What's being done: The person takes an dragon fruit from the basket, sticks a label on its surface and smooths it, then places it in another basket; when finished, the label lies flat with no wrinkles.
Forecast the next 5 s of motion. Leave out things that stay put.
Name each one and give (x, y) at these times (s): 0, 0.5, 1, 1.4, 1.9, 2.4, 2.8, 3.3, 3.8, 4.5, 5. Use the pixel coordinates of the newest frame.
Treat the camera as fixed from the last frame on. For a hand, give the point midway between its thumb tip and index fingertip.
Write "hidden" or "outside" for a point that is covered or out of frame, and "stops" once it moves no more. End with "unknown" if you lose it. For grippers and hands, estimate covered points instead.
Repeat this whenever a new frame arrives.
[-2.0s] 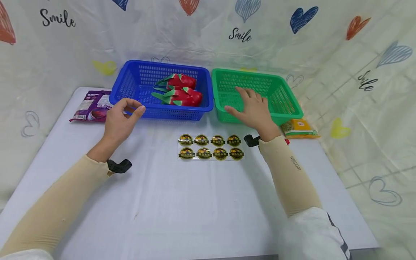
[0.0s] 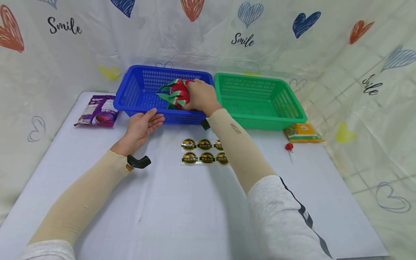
red dragon fruit with green tips: (181, 95) (187, 92) (206, 98) (215, 121) (215, 159) (217, 174) stops
left hand: (162, 110) (161, 110) (162, 110) (162, 109) (162, 109) (162, 110) (162, 110) (162, 110) (183, 135) (190, 143) (192, 140)
right hand: (191, 99) (195, 89) (215, 95) (223, 120) (223, 157) (225, 173) (223, 173) (221, 172) (239, 152) (223, 138) (204, 139)

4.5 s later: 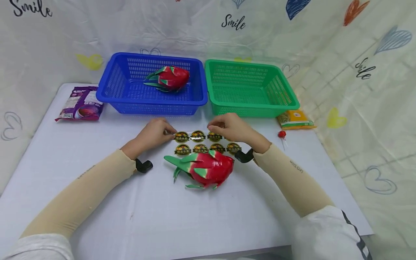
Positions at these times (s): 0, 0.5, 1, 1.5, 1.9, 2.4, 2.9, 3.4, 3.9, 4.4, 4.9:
round gold and black label: (181, 136) (181, 136) (184, 131) (198, 121) (216, 131) (223, 159) (225, 169) stops
left hand: (181, 135) (183, 132) (182, 128) (179, 125) (193, 125) (218, 162) (221, 173) (222, 170) (221, 166) (223, 173) (223, 174)
right hand: (214, 129) (195, 131) (194, 127) (208, 119) (227, 128) (230, 153) (235, 168) (237, 168) (238, 165) (237, 171) (239, 172)

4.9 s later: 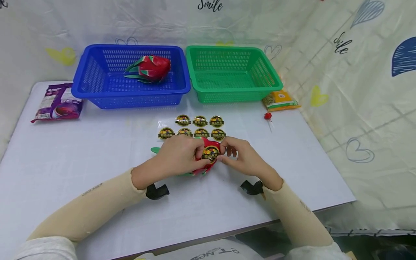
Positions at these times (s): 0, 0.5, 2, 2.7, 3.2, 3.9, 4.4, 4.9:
red dragon fruit with green tips: (200, 158) (200, 158) (199, 157) (206, 139) (214, 88) (234, 64) (228, 69) (227, 70)
round gold and black label: (210, 154) (211, 155) (210, 156) (216, 137) (227, 83) (245, 60) (236, 66) (234, 66)
left hand: (208, 161) (205, 154) (208, 154) (215, 136) (225, 82) (245, 57) (236, 66) (234, 65)
right hand: (225, 157) (225, 151) (247, 139) (258, 90) stops

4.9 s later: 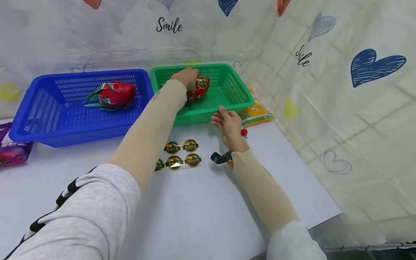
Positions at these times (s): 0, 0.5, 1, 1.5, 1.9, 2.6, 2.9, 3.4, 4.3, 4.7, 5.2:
red dragon fruit with green tips: (196, 87) (195, 86) (187, 87) stops
red dragon fruit with green tips: (115, 95) (115, 95) (115, 95) (115, 95) (115, 95) (111, 95) (113, 95) (113, 96) (101, 79) (108, 77) (142, 115)
left hand: (202, 81) (201, 78) (179, 91) (121, 142) (85, 130) (85, 125) stops
right hand: (227, 108) (226, 108) (225, 113) (221, 120) (176, 113) (115, 85) (112, 89) (111, 92) (103, 79) (106, 76) (142, 115)

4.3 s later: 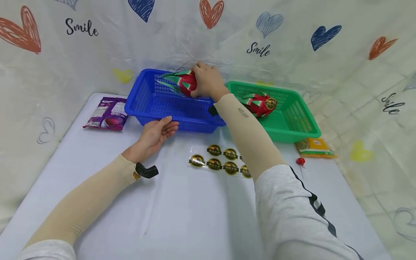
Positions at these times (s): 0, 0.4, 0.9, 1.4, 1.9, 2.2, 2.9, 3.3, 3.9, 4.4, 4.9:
red dragon fruit with green tips: (190, 82) (203, 82) (225, 120) (233, 172) (227, 189) stops
round gold and black label: (214, 150) (214, 150) (214, 150) (214, 150) (214, 150) (214, 150) (214, 150) (214, 150) (216, 145) (217, 145) (226, 142)
left hand: (178, 118) (178, 118) (178, 116) (178, 116) (179, 116) (179, 116) (213, 144) stops
right hand: (197, 83) (210, 82) (236, 121) (245, 173) (238, 190) (234, 188) (248, 163) (242, 154) (228, 145) (228, 142) (238, 141)

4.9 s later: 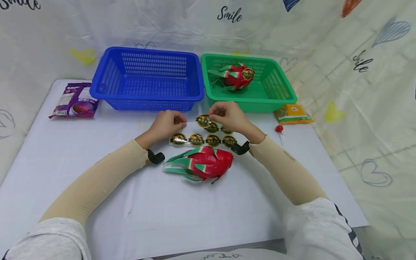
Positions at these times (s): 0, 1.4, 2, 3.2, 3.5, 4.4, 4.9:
round gold and black label: (203, 121) (223, 163) (224, 169) stops
left hand: (191, 124) (221, 165) (218, 167) (220, 173) (218, 172) (219, 161) (218, 164)
right hand: (214, 117) (233, 160) (234, 167) (237, 170) (238, 168) (253, 149) (267, 125)

